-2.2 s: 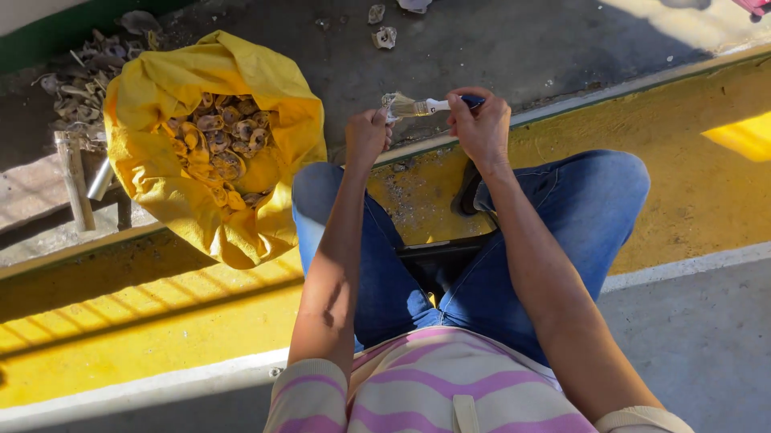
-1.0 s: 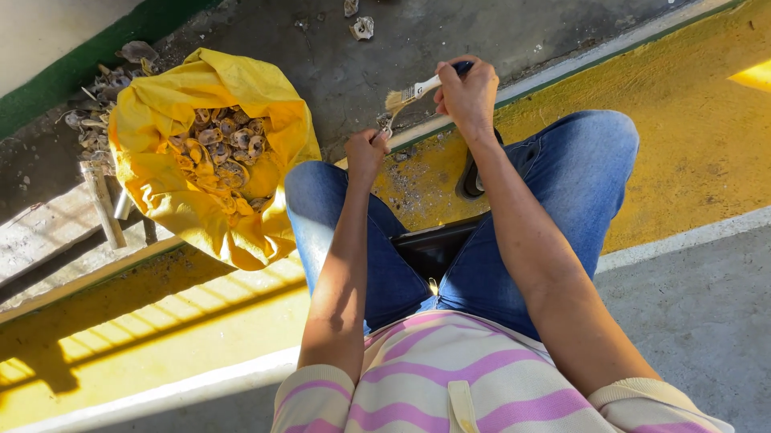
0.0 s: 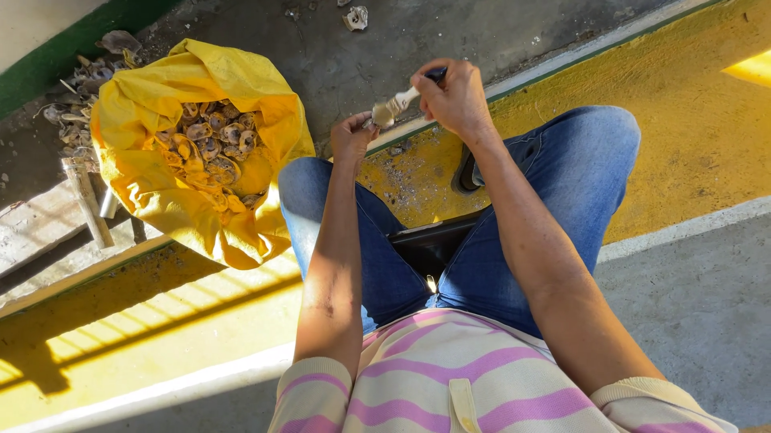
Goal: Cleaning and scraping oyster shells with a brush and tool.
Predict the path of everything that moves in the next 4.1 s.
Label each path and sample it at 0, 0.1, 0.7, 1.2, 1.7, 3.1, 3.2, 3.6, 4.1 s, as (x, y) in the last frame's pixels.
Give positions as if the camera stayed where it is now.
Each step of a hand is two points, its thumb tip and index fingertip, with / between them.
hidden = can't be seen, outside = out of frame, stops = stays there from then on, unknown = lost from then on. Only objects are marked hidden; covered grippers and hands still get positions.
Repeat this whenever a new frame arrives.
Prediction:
small paintbrush with dark blue handle: (410, 94) (417, 103) (412, 94) (418, 91) (399, 107) (425, 95) (420, 94) (401, 110) (401, 103)
left hand: (374, 128)/(372, 116) (373, 128)/(372, 117) (371, 131)/(372, 126) (374, 131)/(375, 128) (363, 118)/(370, 132) (276, 20)/(271, 14) (245, 72)/(244, 72) (226, 180)/(219, 176) (221, 151)/(205, 153)
right hand: (420, 81)/(420, 85) (419, 85)/(420, 88) (415, 79)/(417, 84) (418, 75)/(423, 78) (407, 90)/(409, 91) (430, 75)/(432, 80) (425, 78)/(426, 81) (402, 98)/(406, 97) (403, 97)/(407, 94)

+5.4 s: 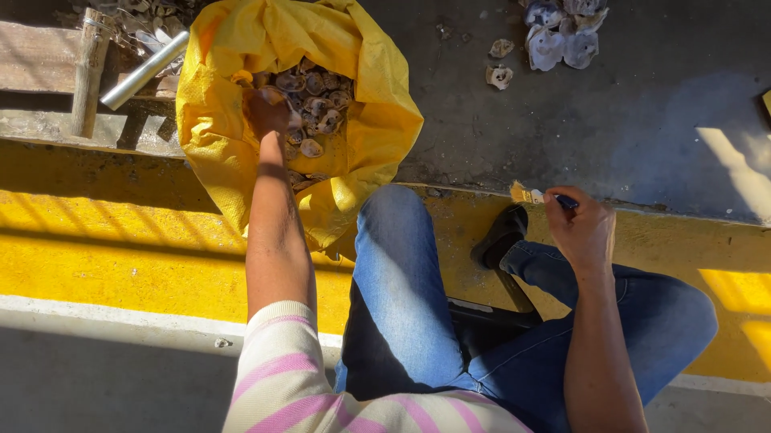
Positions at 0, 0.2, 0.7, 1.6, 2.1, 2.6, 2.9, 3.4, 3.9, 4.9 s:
small paintbrush with dark blue handle: (543, 197) (549, 192) (563, 189) (532, 191) (543, 196) (563, 197) (544, 202) (538, 210) (522, 206) (534, 186)
large white and purple oyster shell: (290, 117) (298, 106) (453, 172) (477, 175) (486, 175) (468, 159) (453, 169) (461, 178) (455, 179) (467, 174)
left hand: (274, 94)/(259, 84) (273, 102)/(260, 96) (432, 160)/(428, 156) (462, 176)/(456, 167) (466, 170)/(462, 155) (450, 168)/(455, 174) (439, 182)/(446, 186) (442, 186)/(449, 193) (438, 187)/(447, 194) (449, 178)/(446, 178)
right hand: (549, 195)/(552, 191) (554, 191)/(557, 187) (577, 190)/(569, 188) (540, 191)/(535, 193) (555, 189)/(552, 192) (586, 194)/(574, 195) (565, 191)/(558, 193) (551, 192)/(546, 194) (541, 195)/(537, 194) (540, 183)/(536, 183)

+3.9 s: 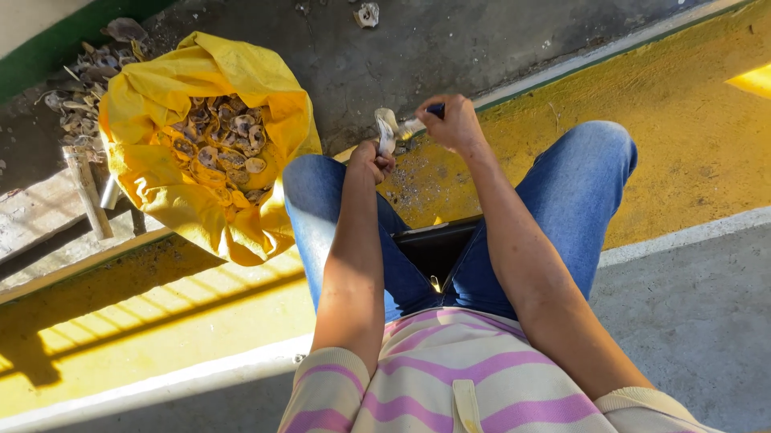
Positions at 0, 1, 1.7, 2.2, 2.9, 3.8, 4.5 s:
small paintbrush with dark blue handle: (418, 123) (423, 100) (444, 58) (419, 53) (397, 154) (419, 139) (426, 119)
large white and purple oyster shell: (385, 131) (383, 121) (366, 84) (337, 62) (329, 68) (359, 83) (402, 124)
left hand: (376, 146)/(385, 148) (370, 134)/(368, 135) (354, 108)/(353, 111) (324, 81)/(326, 82) (317, 88)/(318, 89) (344, 99)/(342, 99) (389, 135)/(388, 139)
right hand: (426, 104)/(426, 104) (424, 94)/(425, 96) (434, 75)/(440, 61) (417, 73)/(414, 61) (405, 146)/(397, 138) (436, 135)/(425, 125) (437, 108)/(437, 110)

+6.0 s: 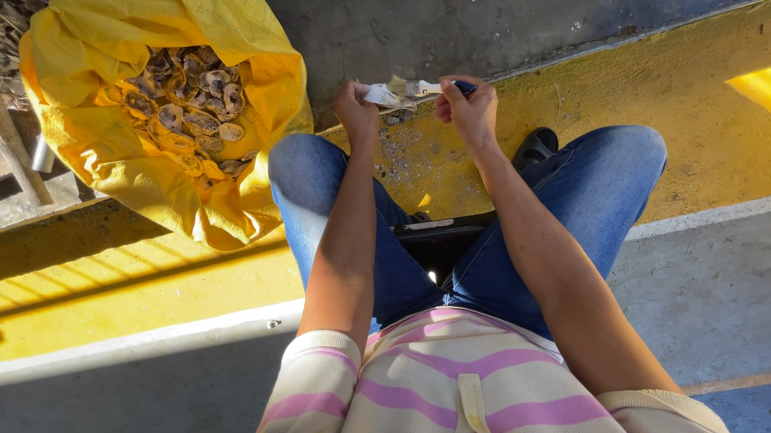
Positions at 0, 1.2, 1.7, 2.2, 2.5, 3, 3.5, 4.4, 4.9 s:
small paintbrush with dark blue handle: (430, 88) (423, 87) (417, 76) (435, 68) (431, 66) (441, 73) (451, 89) (434, 83) (432, 85)
left hand: (369, 98)/(365, 91) (375, 103)/(365, 87) (377, 107)/(368, 92) (376, 109)/(370, 94) (375, 106)/(367, 92) (377, 108)/(369, 97) (379, 106)/(375, 100) (234, 140)/(229, 136) (237, 127)/(223, 124)
right hand: (447, 77)/(442, 76) (434, 78)/(434, 75) (431, 74)/(430, 72) (448, 66)/(445, 64) (442, 74)/(441, 70) (451, 70)/(445, 69) (454, 79)/(453, 76) (436, 77)/(436, 72) (436, 93)/(439, 82)

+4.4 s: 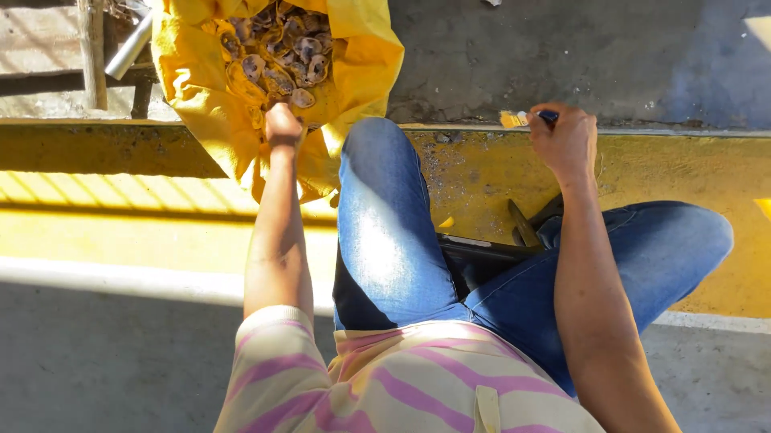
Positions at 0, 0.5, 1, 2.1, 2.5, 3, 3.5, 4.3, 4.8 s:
small paintbrush with dark blue handle: (528, 118) (523, 119) (522, 117) (479, 140) (502, 126) (483, 128) (521, 109) (529, 116) (517, 114)
small oval oyster shell: (302, 99) (303, 96) (450, 92) (463, 123) (460, 111) (448, 115) (463, 116) hidden hidden
left hand: (292, 110)/(287, 105) (300, 99)/(288, 92) (432, 98)/(430, 98) (447, 125)/(449, 127) (446, 117)/(442, 111) (437, 101)/(435, 120) (446, 115)/(448, 120) (405, 20)/(403, 21) (309, 97)/(303, 89)
right hand: (534, 113)/(533, 108) (526, 127)/(531, 118) (532, 117)/(533, 112) (488, 151)/(482, 135) (518, 121)/(515, 119) (491, 127)/(488, 122) (530, 110)/(525, 110) (543, 109)/(539, 109) (527, 108)/(525, 105)

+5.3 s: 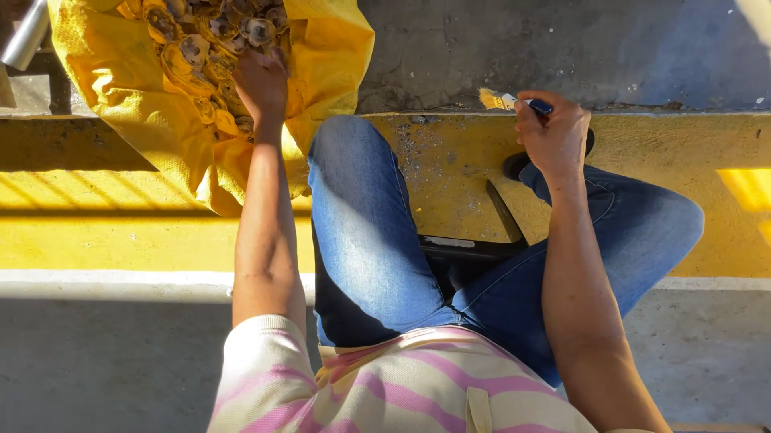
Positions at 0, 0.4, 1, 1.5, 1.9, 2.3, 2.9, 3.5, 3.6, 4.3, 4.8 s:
small paintbrush with dark blue handle: (513, 102) (525, 104) (518, 100) (483, 115) (480, 125) (478, 130) (484, 125) (492, 106) (479, 116) (498, 105) (498, 113)
jagged gray oyster shell: (321, 62) (352, 61) (407, 58) (442, 107) (446, 113) (439, 110) (439, 112) (436, 98) stops
left hand: (273, 62)/(269, 63) (275, 64)/(265, 69) (393, 54)/(388, 37) (443, 108)/(433, 110) (441, 111)/(435, 111) (432, 106)/(432, 109) (428, 111)/(425, 111) (426, 96)/(425, 101) (426, 94)/(424, 97) (425, 102)/(418, 82) (421, 96)/(421, 87)
right hand: (521, 101)/(522, 95) (530, 107)/(531, 98) (528, 105)/(530, 94) (488, 125)/(492, 111) (493, 135)/(493, 123) (489, 129)/(489, 119) (496, 118)/(492, 113) (502, 110)/(499, 107) (495, 112)/(494, 107) (509, 105)/(503, 100) (512, 105)/(507, 102)

